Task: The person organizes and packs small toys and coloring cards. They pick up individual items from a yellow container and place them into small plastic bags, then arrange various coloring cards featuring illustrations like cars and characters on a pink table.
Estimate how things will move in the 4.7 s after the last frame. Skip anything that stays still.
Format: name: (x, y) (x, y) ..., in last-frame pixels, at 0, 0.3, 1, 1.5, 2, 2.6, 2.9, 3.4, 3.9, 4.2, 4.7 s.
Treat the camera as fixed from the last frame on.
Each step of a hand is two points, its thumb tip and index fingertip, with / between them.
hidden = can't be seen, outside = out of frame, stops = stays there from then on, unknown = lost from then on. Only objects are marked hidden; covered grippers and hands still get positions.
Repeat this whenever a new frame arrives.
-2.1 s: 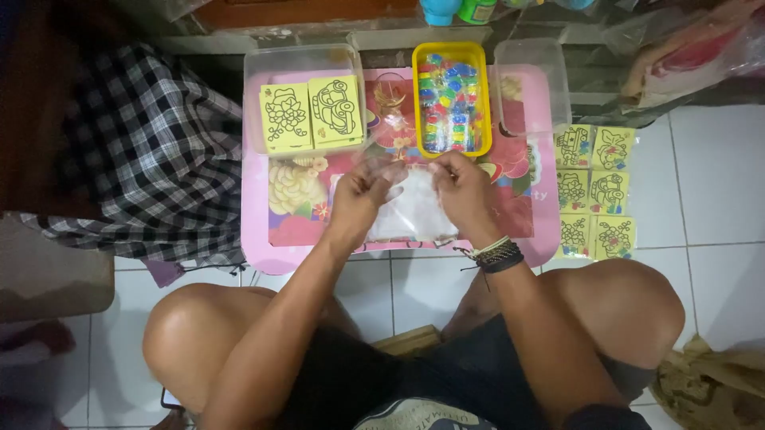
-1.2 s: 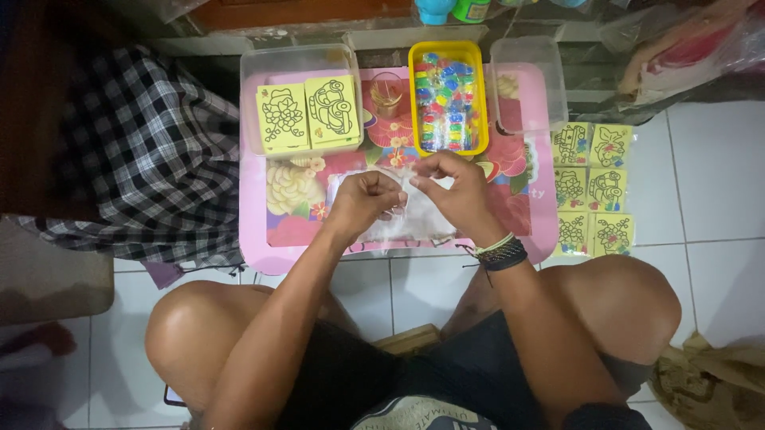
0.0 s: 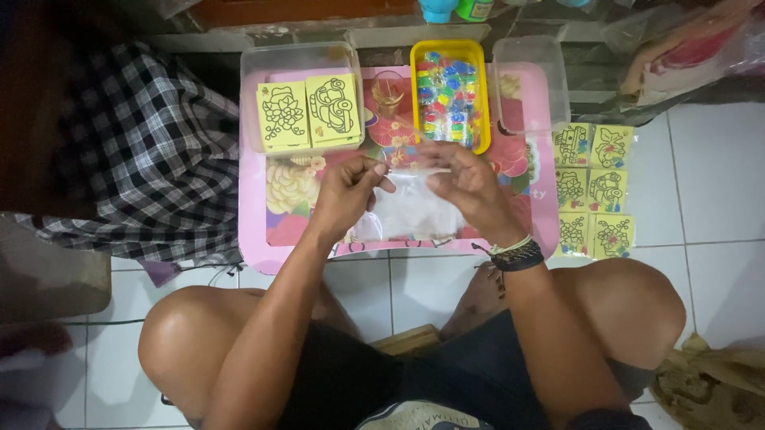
clear plastic bag: (409, 191) (406, 195) (410, 206) (410, 187) (405, 204) (387, 200) (380, 212) (377, 208) (379, 209) (376, 209) (373, 199)
yellow car coloring card: (332, 107) (332, 107) (332, 107) (332, 107) (332, 107) (332, 107) (332, 107) (333, 112) (332, 115) (331, 110) (382, 68)
left hand: (380, 168)/(388, 172) (387, 180)/(397, 195) (399, 205)/(401, 212) (408, 190)/(417, 181) (402, 186)/(402, 176) (381, 189)/(385, 181) (372, 193)/(379, 189) (368, 196)/(377, 190) (371, 194)/(379, 190) (373, 192)/(379, 187) (371, 175)/(377, 173)
right hand: (426, 178)/(422, 153) (421, 215)/(400, 164) (425, 186)/(415, 169) (430, 160)/(434, 159) (409, 186)/(412, 173) (393, 156)/(394, 150) (343, 113)/(335, 91) (352, 136)/(343, 78) (348, 89)/(333, 78) (343, 86)/(338, 79) (419, 44)/(419, 42)

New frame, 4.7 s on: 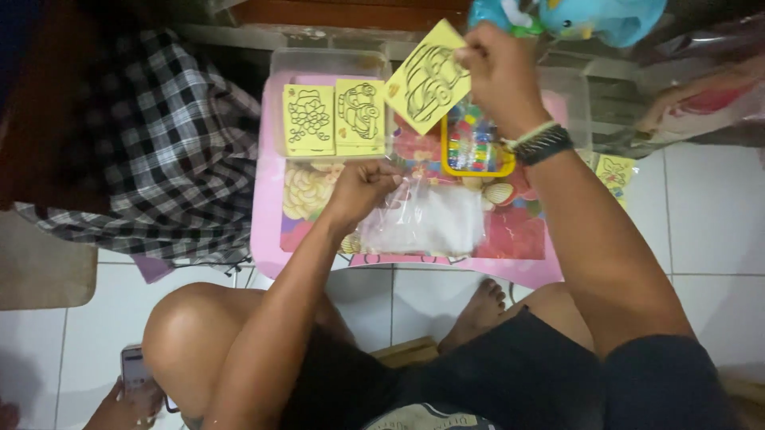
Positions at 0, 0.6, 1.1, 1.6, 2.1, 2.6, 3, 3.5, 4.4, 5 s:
clear plastic bag: (397, 205) (434, 199) (443, 194) (441, 190) (444, 187) (446, 189) (449, 176) (459, 167) (450, 170) (418, 158)
yellow car coloring card: (429, 76) (509, 105) (500, 119) (494, 112) (522, 93) (501, 124) (482, 153) (468, 169) (457, 185) (426, 171)
left hand: (397, 181)/(403, 180) (444, 178)/(451, 172) (445, 177)/(450, 170) (440, 173)/(446, 161) (437, 174)/(445, 160) (439, 173)/(447, 163) (437, 178)/(444, 167) (441, 185)/(443, 179) (437, 182)/(445, 168) (407, 157)/(410, 152)
right hand: (463, 57)/(464, 54) (538, 110)/(550, 107) (532, 118)/(539, 111) (525, 117)/(533, 112) (547, 107)/(552, 91) (528, 122)/(535, 120) (510, 140)/(511, 129) (482, 148)/(486, 143) (472, 151)/(473, 150) (505, 114)/(504, 104)

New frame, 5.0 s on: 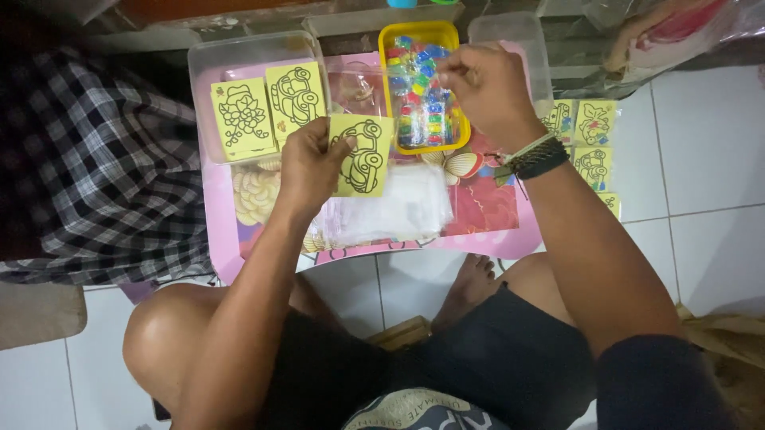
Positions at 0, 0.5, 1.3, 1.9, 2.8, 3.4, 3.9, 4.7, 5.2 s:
clear plastic bag: (361, 141) (360, 143) (364, 143) (366, 145) (383, 152) (386, 152) (386, 150) (388, 153) (382, 145)
yellow car coloring card: (360, 155) (360, 157) (364, 157) (366, 158) (381, 164) (383, 164) (384, 161) (385, 162) (380, 158)
small multicolored packet strip: hidden (437, 116) (448, 77) (437, 102) (414, 122) (420, 130) (421, 123) (420, 126) (441, 96)
left hand: (349, 142)/(352, 136) (350, 144)/(354, 142) (353, 145)/(355, 145) (357, 147)/(355, 147) (376, 160)/(378, 147) (380, 162)/(384, 150) (376, 158)/(378, 147) (378, 160)/(385, 147) (369, 153)/(374, 136)
right hand: (446, 81)/(442, 71) (437, 119)/(436, 105) (466, 66)/(458, 63) (445, 98)/(440, 98) (408, 123)/(401, 120) (418, 115)/(408, 120) (414, 135)/(420, 132) (431, 117)/(413, 114) (447, 88)/(434, 70)

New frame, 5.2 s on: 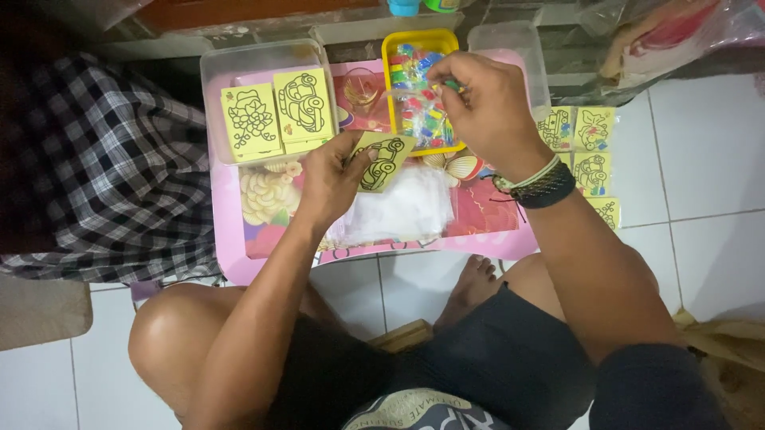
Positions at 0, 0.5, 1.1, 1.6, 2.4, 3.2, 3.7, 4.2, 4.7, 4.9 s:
clear plastic bag: (382, 149) (389, 156) (384, 149) (385, 151) (394, 144) (389, 149) (382, 155) (307, 108) (312, 111) (314, 110)
yellow car coloring card: (380, 161) (387, 165) (382, 163) (383, 163) (391, 155) (388, 155) (380, 163) (307, 119) (311, 123) (314, 122)
small multicolored packet strip: (440, 100) (417, 137) (408, 135) (403, 145) (394, 165) (382, 161) (375, 170) (310, 133) stops
left hand: (370, 157)/(374, 141) (375, 162)/(380, 148) (374, 154)/(376, 143) (374, 155)/(379, 144) (377, 158)/(381, 144) (371, 155)/(368, 156) (370, 164)/(373, 153) (293, 128)/(291, 120) (297, 129)/(297, 124) (300, 127)/(299, 119)
right hand: (446, 92)/(432, 76) (431, 135)/(418, 133) (410, 135)/(404, 113) (419, 129)/(405, 126) (418, 119)/(415, 116) (420, 125)/(406, 122) (409, 132)/(401, 133) (372, 77)/(371, 63) (370, 73)/(374, 76) (365, 67)/(377, 72)

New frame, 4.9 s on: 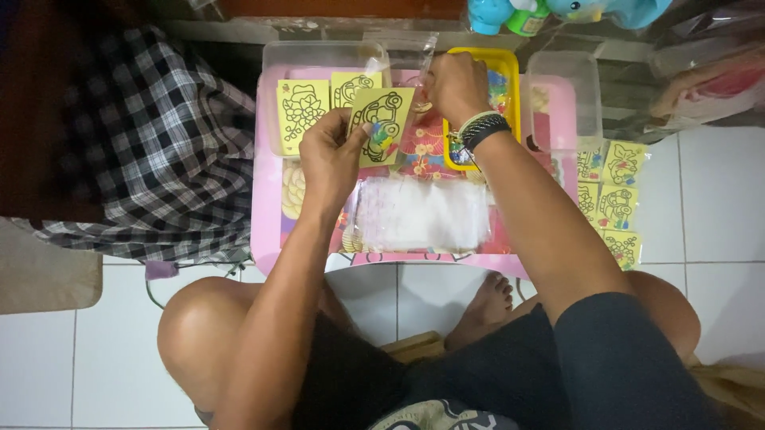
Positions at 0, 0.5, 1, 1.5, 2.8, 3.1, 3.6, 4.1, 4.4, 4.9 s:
clear plastic bag: (382, 113) (408, 124) (420, 136) (430, 146) (425, 134) (423, 143) (418, 147) (423, 145) (419, 140) (419, 152)
yellow car coloring card: (380, 125) (405, 135) (416, 145) (426, 154) (423, 147) (422, 156) (417, 162) (423, 158) (418, 151) (419, 153)
small multicolored packet strip: (379, 136) (402, 144) (413, 153) (424, 163) (427, 162) (423, 178) (417, 185) (418, 186) (416, 177) (415, 174)
thin wooden stick: hidden (481, 69) (485, 99) (458, 130) hidden hidden hidden hidden hidden hidden
left hand: (366, 128)/(366, 121) (391, 137)/(391, 133) (407, 149)/(410, 139) (418, 158)/(420, 150) (413, 151)/(415, 130) (413, 143)/(416, 130) (403, 125)/(415, 124) (416, 140)/(429, 123) (408, 139)/(413, 113) (411, 139)/(411, 130)
right hand: (427, 77)/(437, 84) (501, 82)/(498, 85) (503, 90)/(496, 87) (471, 129)/(460, 119) (479, 113)/(517, 35) (463, 125)/(459, 118) (453, 122)/(447, 126) (467, 107)/(464, 122) (466, 137)/(481, 82) (459, 136)/(456, 129)

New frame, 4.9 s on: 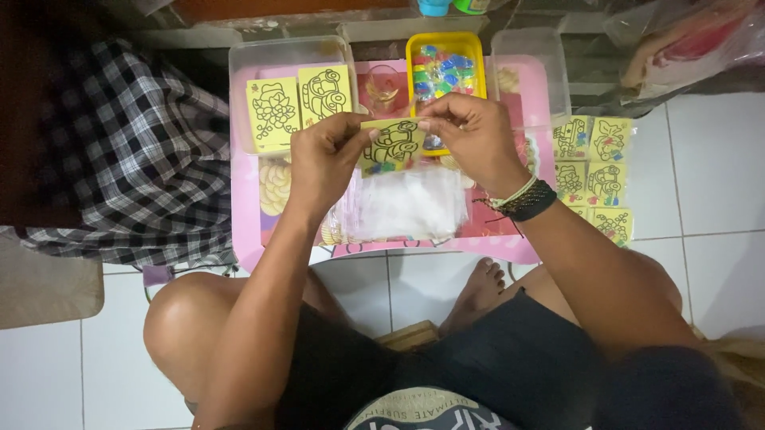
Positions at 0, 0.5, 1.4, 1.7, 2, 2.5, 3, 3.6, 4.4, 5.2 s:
clear plastic bag: (390, 145) (404, 144) (576, 115) (606, 151) (587, 150) (568, 155) (568, 142) stops
yellow car coloring card: (390, 146) (404, 145) (576, 115) (606, 151) (587, 150) (568, 155) (568, 142) stops
small multicolored packet strip: (387, 167) (403, 167) (583, 151) (598, 175) (584, 168) (562, 173) (557, 165) (545, 147) stops
left hand: (375, 132)/(373, 123) (380, 138)/(380, 132) (401, 161)/(402, 156) (410, 170)/(410, 168) (400, 170)/(402, 164) (395, 170)/(395, 164) (394, 163)/(391, 158) (337, 159)/(340, 149) (325, 167)/(325, 159) (348, 180)/(347, 154)
right hand: (422, 125)/(418, 118) (432, 117)/(432, 109) (633, 113)/(637, 105) (636, 153)/(641, 149) (615, 146)/(618, 143) (590, 152)/(594, 145) (613, 150)/(603, 153) (396, 197)/(389, 170) (393, 198)/(389, 161) (394, 166)/(390, 166)

